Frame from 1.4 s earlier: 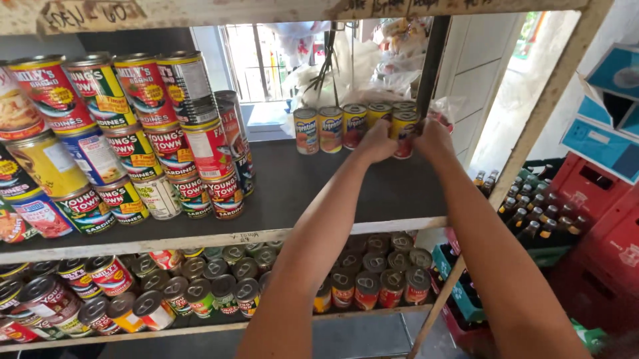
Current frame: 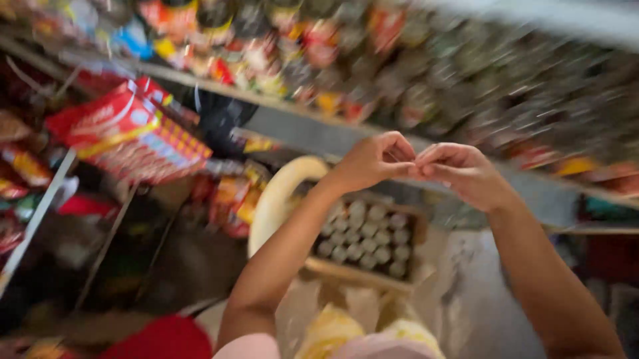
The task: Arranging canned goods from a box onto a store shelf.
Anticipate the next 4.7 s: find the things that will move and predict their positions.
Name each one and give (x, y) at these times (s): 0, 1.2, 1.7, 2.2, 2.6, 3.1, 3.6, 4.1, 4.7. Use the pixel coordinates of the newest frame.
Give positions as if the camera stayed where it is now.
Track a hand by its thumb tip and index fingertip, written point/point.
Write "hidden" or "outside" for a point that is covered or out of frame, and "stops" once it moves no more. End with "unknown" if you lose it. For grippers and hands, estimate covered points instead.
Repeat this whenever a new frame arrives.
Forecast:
yellow Argentina can with red picture: hidden (410, 189) (529, 201) outside outside outside outside outside outside
left hand: (416, 168)/(411, 157) (402, 193)/(408, 173) (513, 215)/(532, 179) outside outside outside outside outside outside
right hand: (430, 170)/(422, 167) (401, 200)/(414, 185) (513, 220)/(533, 208) outside outside outside outside outside outside

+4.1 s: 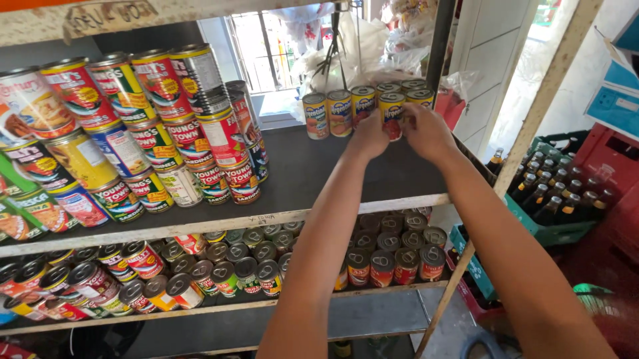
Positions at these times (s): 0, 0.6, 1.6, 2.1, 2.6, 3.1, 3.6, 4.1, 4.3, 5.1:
yellow Argentina can with red picture: (392, 116) (398, 101) stops
yellow-orange Argentina can: hidden hidden hidden outside outside outside (417, 275) (411, 106) (394, 108) (373, 109)
left hand: (385, 129)/(384, 114) (331, 217)/(325, 186) outside outside outside outside/(314, 354) (412, 304)/(400, 261) (412, 128)/(389, 83) (396, 115)/(379, 100) (365, 122)/(365, 117)
right hand: (406, 121)/(402, 107) (344, 187)/(344, 180) outside outside/(284, 358) outside outside (420, 303)/(435, 276) (413, 119)/(420, 100) (398, 110)/(398, 104) (394, 133)/(388, 118)

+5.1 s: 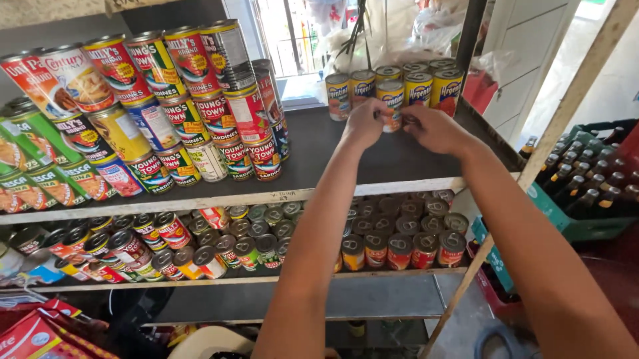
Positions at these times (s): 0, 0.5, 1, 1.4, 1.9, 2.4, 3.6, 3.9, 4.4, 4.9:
yellow-orange Argentina can: (390, 105) (392, 105) (391, 88) stops
yellow-orange Argentina can: hidden hidden hidden hidden hidden (261, 350) (344, 286) (375, 176) (365, 88) (368, 99)
left hand: (383, 116)/(384, 112) (396, 126)/(393, 111) (340, 156)/(329, 121) (264, 252)/(261, 233) (269, 334)/(271, 330) (264, 351)/(256, 337) (335, 297)/(334, 260) (365, 199)/(350, 157) (362, 90)/(350, 70) (366, 109)/(360, 105)
right hand: (409, 128)/(404, 114) (404, 140)/(397, 112) (333, 170)/(327, 131) (275, 264)/(268, 234) (265, 347)/(269, 329) outside (359, 311)/(361, 272) (387, 207)/(405, 169) (375, 97)/(382, 81) (383, 105)/(388, 94)

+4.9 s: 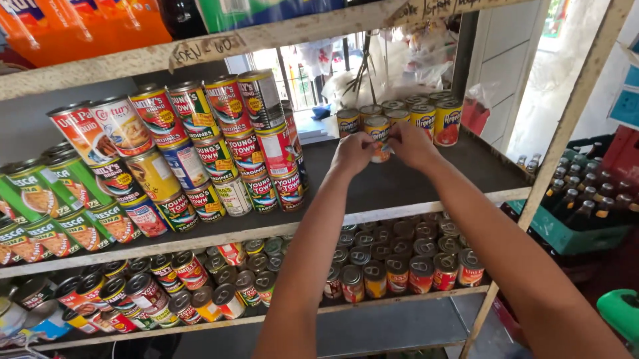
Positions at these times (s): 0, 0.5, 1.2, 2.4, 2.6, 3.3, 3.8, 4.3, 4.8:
yellow-orange Argentina can: (377, 138) (376, 134) (378, 123) stops
yellow-orange Argentina can: hidden hidden hidden (355, 355) outside outside (362, 287) (357, 145) (350, 146)
left hand: (377, 146)/(371, 143) (374, 146)/(366, 140) (399, 193)/(386, 157) outside outside/(351, 352) outside/(344, 357) (348, 308)/(344, 268) (352, 158)/(335, 127) (350, 150)/(338, 133)
right hand: (391, 142)/(393, 133) (386, 150)/(388, 129) (393, 148)/(387, 144) outside outside outside (382, 301)/(393, 277) (366, 138)/(378, 122) (358, 136)/(356, 129)

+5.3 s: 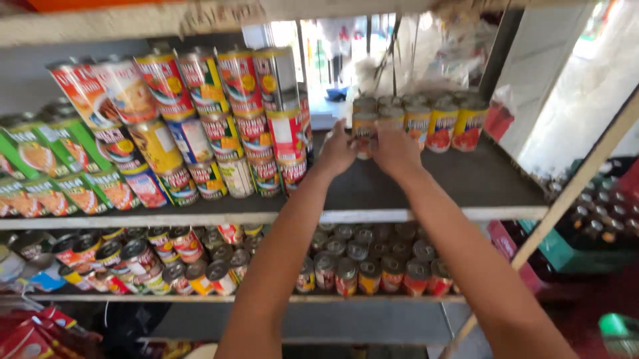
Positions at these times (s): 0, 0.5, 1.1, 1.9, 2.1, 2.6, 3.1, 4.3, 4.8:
yellow-orange Argentina can: (364, 135) (369, 140) (357, 116) stops
yellow Argentina can with red picture: hidden hidden hidden hidden (328, 358) (322, 358) (319, 314) (466, 125) (477, 118)
left hand: (357, 145)/(343, 121) (366, 150)/(365, 126) (316, 253)/(322, 231) outside/(320, 352) outside/(331, 355) outside/(322, 353) (313, 335)/(328, 306) (462, 143)/(450, 126) (462, 134)/(456, 120)
right hand: (374, 142)/(376, 133) (371, 145)/(369, 133) (348, 239)/(345, 230) (320, 355)/(320, 350) outside outside/(326, 351) (316, 321)/(342, 302) (475, 132)/(489, 125) (485, 133)/(499, 122)

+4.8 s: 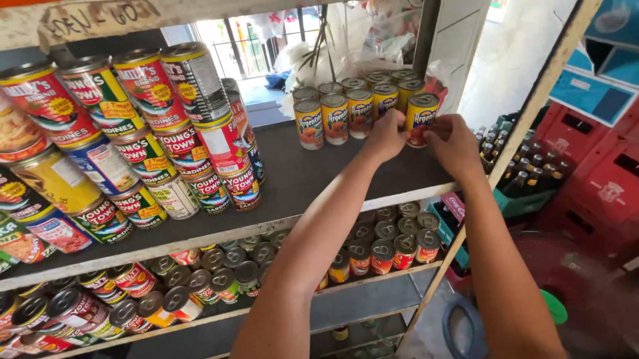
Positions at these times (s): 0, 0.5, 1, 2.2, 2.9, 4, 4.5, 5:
yellow Argentina can with red picture: hidden hidden hidden outside outside (360, 214) (391, 128) (388, 119)
left hand: (408, 133)/(401, 120) (417, 140)/(413, 126) (417, 235)/(405, 191) outside outside (354, 232)/(346, 195) (385, 133)/(375, 123) (385, 128)/(373, 124)
right hand: (429, 133)/(439, 122) (438, 128)/(440, 125) (434, 165)/(430, 167) outside outside (369, 228)/(382, 204) (395, 136)/(408, 121) (400, 133)/(405, 123)

